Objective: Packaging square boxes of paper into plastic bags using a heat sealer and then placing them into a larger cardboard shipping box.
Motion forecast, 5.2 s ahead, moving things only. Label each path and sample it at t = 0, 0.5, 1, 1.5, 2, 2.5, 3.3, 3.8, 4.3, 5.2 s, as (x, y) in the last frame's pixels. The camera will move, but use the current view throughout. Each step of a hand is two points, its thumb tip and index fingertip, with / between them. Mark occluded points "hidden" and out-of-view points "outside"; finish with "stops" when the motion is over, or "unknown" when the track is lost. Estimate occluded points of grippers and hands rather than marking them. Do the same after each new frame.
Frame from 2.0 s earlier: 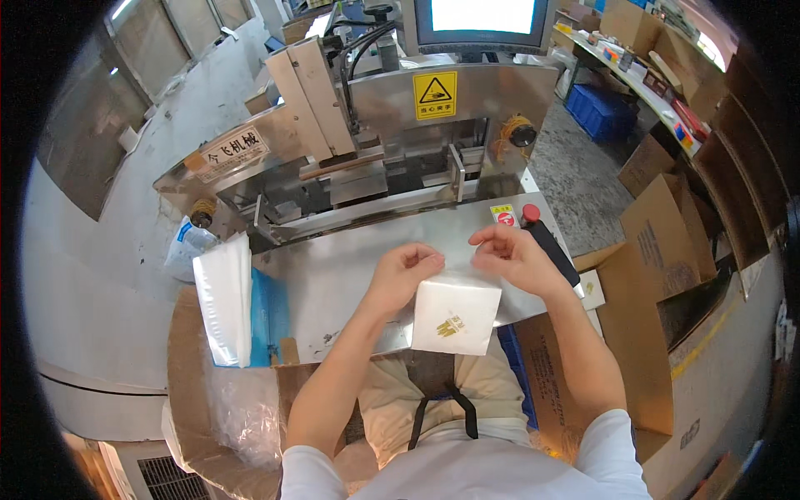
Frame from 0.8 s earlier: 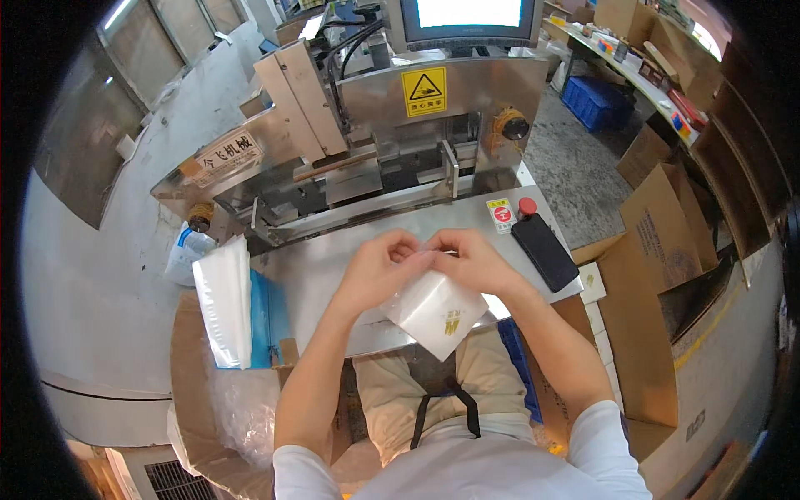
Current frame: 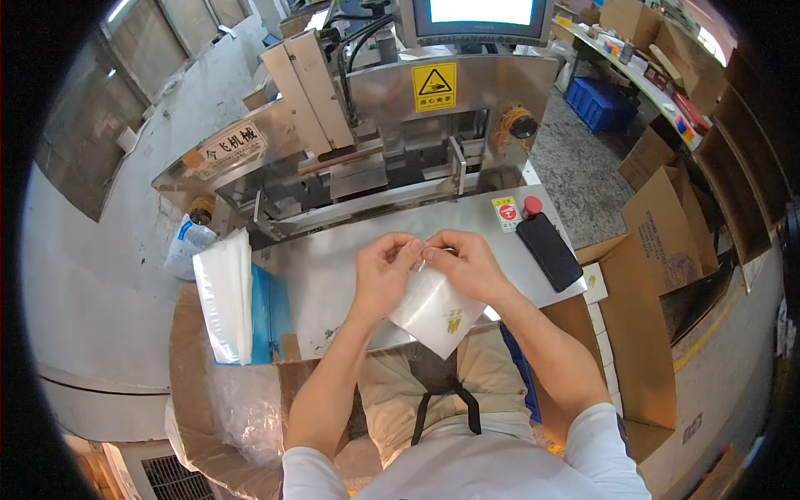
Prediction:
wrapped white napkin pack with gold logo: (436, 311) (432, 318) (425, 315) (419, 317) (419, 320) (433, 317) (535, 281) (580, 127) (517, 62) hidden
left hand: (420, 244)/(423, 246) (419, 256)/(417, 262) (408, 259)/(405, 261) (404, 257)/(405, 261) (402, 256)/(402, 258) (406, 291)/(403, 284) (414, 273)/(406, 260) (440, 321)/(430, 283) (442, 322)/(430, 281) (461, 331)/(447, 296)
right hand: (429, 253)/(428, 255) (431, 267)/(428, 269) (419, 261)/(417, 261) (418, 261)/(416, 262) (417, 262)/(415, 261) (435, 263)/(429, 253) (553, 287)/(568, 239) (592, 126)/(588, 134) (526, 63)/(535, 74) (552, 63)/(546, 63)

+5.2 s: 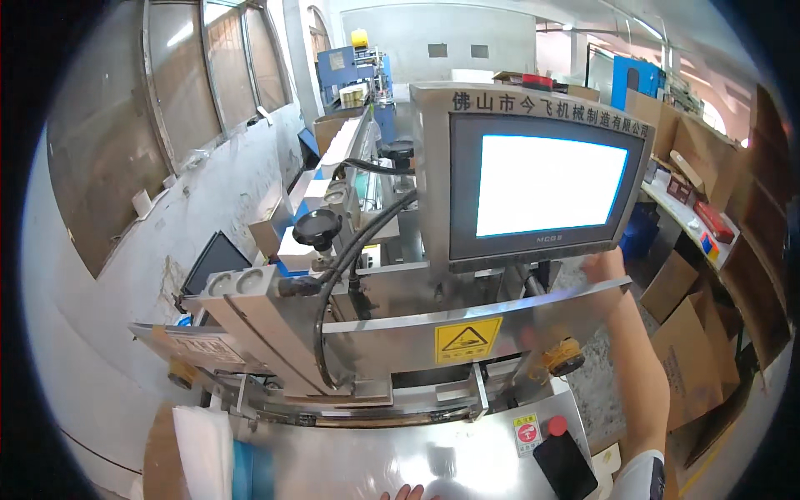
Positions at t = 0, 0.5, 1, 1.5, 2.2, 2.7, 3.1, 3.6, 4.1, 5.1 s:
clear plastic bag: hidden hidden hidden (185, 417) outside outside outside (363, 452) (364, 445) (362, 434)
left hand: outside outside/(436, 497) (301, 499)/(289, 483) (177, 432)/(174, 430) outside outside outside (346, 404)/(344, 403) (355, 405)/(336, 378) outside/(382, 491)
right hand: (592, 230)/(585, 229) (572, 230)/(568, 226) (693, 385)/(679, 371) outside outside outside outside (403, 406)/(413, 408) (376, 419)/(375, 390) (359, 400)/(368, 367)

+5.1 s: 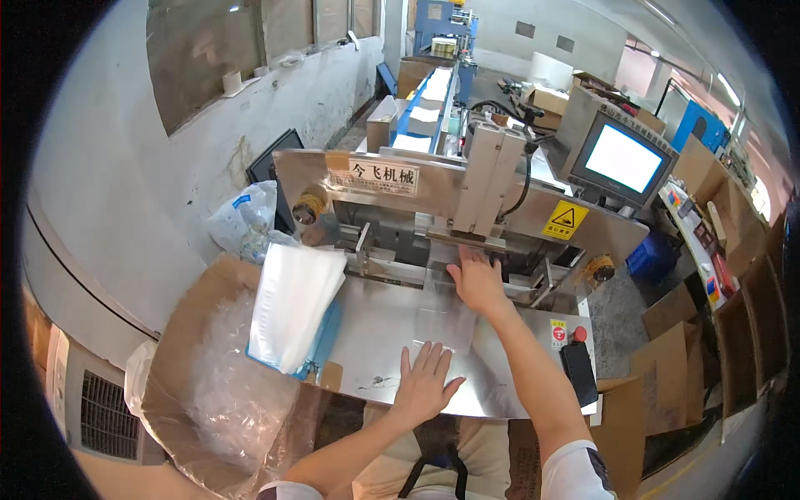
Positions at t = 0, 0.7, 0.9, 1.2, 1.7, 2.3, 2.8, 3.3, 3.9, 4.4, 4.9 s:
clear plastic bag: (446, 300) (451, 306) (451, 306) (451, 306) (451, 306) (488, 397) (514, 417) (521, 414) (512, 431) (512, 430) (592, 469)
white napkin stack with gold logo: hidden (451, 307) (451, 307) (451, 307) (451, 307) (487, 397) (514, 417) (520, 414) (512, 430) (511, 430) (591, 469)
left hand: (464, 380)/(449, 353) (438, 373)/(411, 340) (436, 373)/(414, 342) (434, 372)/(414, 341) (431, 313)/(412, 298) (436, 345)/(436, 339) (449, 291)/(434, 291) (171, 366)/(154, 355) (181, 378)/(168, 368) (477, 428)/(466, 377) (571, 429)/(562, 429)
right hand: (455, 270)/(467, 248) (481, 405)/(482, 403) (439, 486)/(438, 484) (443, 476)/(444, 469) (481, 335)/(496, 315) (498, 402)/(516, 366) (518, 434)/(539, 390) (520, 430)/(547, 387) (510, 446)/(553, 413) (499, 487)/(513, 470) (571, 492)/(604, 455)

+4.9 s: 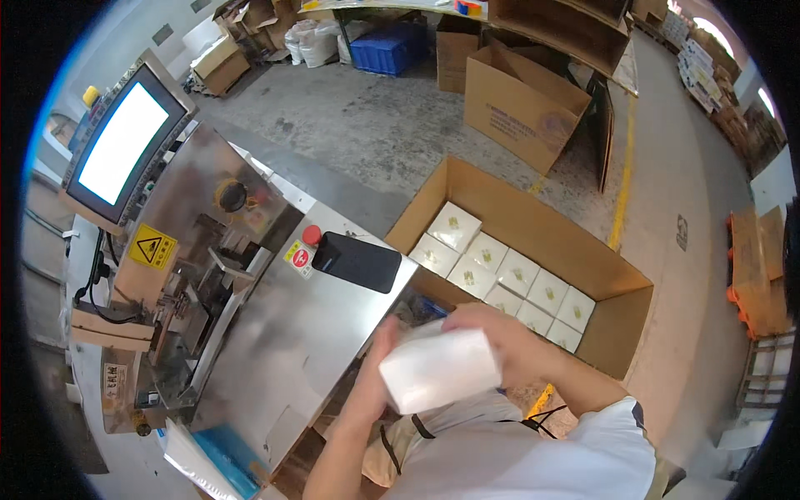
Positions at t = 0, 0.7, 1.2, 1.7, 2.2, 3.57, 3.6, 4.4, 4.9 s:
clear plastic bag: (440, 367) (430, 268) (451, 270) (474, 261) (499, 253) hidden hidden hidden hidden
white napkin stack with gold logo: (440, 367) (430, 268) (451, 270) (474, 261) (499, 253) hidden hidden hidden hidden
clear plastic bag: hidden hidden hidden hidden hidden (276, 439) (276, 432) (312, 431) (340, 457)
left hand: (390, 334)/(405, 321) (431, 318)/(389, 286) (465, 330)/(434, 290) (458, 312)/(420, 284) (381, 423)/(373, 406) (274, 470)/(267, 461) (282, 469)/(276, 460) (328, 443)/(301, 434) (320, 485)/(322, 478)
right hand: (470, 383)/(450, 325) (490, 286)/(467, 280) (478, 300)/(487, 251) (501, 265)/(504, 244) (506, 255)/(512, 265) (282, 416)/(236, 380) (288, 421)/(254, 395) (331, 429)/(323, 422) (344, 440)/(346, 434)

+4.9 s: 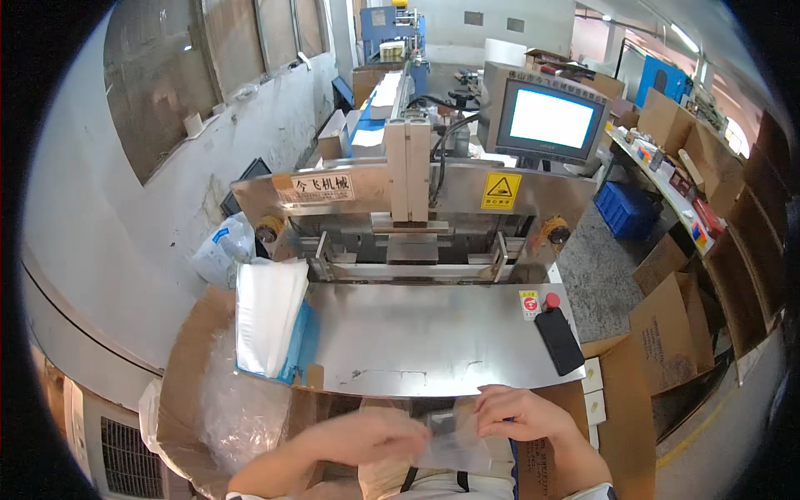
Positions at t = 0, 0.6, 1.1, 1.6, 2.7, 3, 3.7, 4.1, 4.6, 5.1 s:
clear plastic bag: (454, 437) (409, 314) (403, 294) (410, 293) (411, 287) (413, 294) (410, 295) (413, 308) (466, 363) (622, 405)
white napkin stack with gold logo: hidden hidden hidden hidden hidden (410, 296) (410, 296) (413, 308) (466, 362) (622, 404)
left hand: (419, 443)/(419, 439) (393, 286)/(389, 293) (407, 261)/(408, 249) (441, 363)/(421, 335) (424, 349)/(396, 323) (418, 347)/(383, 322) (408, 334)/(372, 312) (399, 303)/(393, 306) (456, 376)/(454, 357) (412, 284)/(404, 286)
right hand: (484, 429)/(485, 427) (443, 290)/(446, 292) (421, 275)/(420, 255) (422, 281)/(427, 254) (415, 261)/(426, 239) (424, 265)/(435, 249) (454, 333)/(463, 313) (434, 311)/(443, 291) (483, 363)/(489, 336) (630, 419)/(643, 407)

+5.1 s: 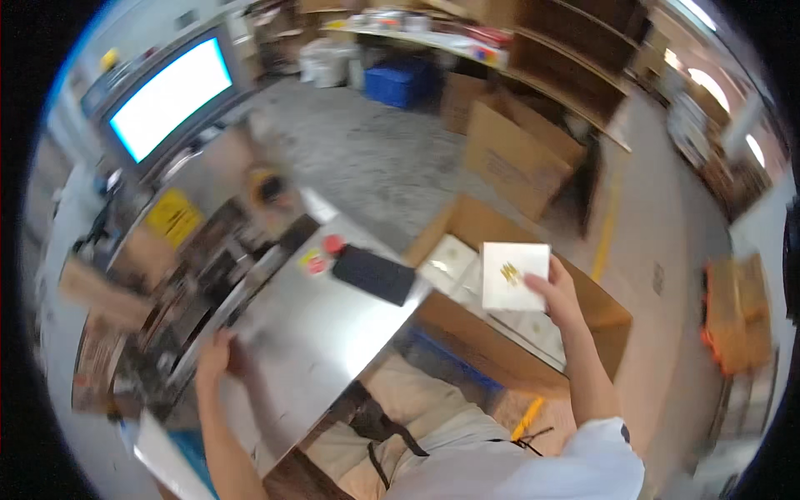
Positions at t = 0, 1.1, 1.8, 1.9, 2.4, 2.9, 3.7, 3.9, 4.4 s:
clear plastic bag: hidden hidden (159, 429) (228, 432) (333, 454) (340, 433) (249, 347) (242, 338) (243, 338)
left hand: (237, 323)/(237, 327) (199, 492)/(194, 488) (173, 457)/(169, 447) (217, 459)/(212, 447) (312, 439)/(308, 437) (330, 438)/(323, 421) (210, 335)/(218, 342) (206, 313)/(204, 310) (296, 383)/(266, 375)
right hand: (537, 283)/(544, 257) (523, 302)/(522, 282) (384, 335)/(362, 301) (326, 377)/(295, 332) (306, 425)/(307, 416) (354, 417)/(347, 413) (252, 305)/(257, 305) (232, 279)/(238, 277) (234, 316)/(222, 291)

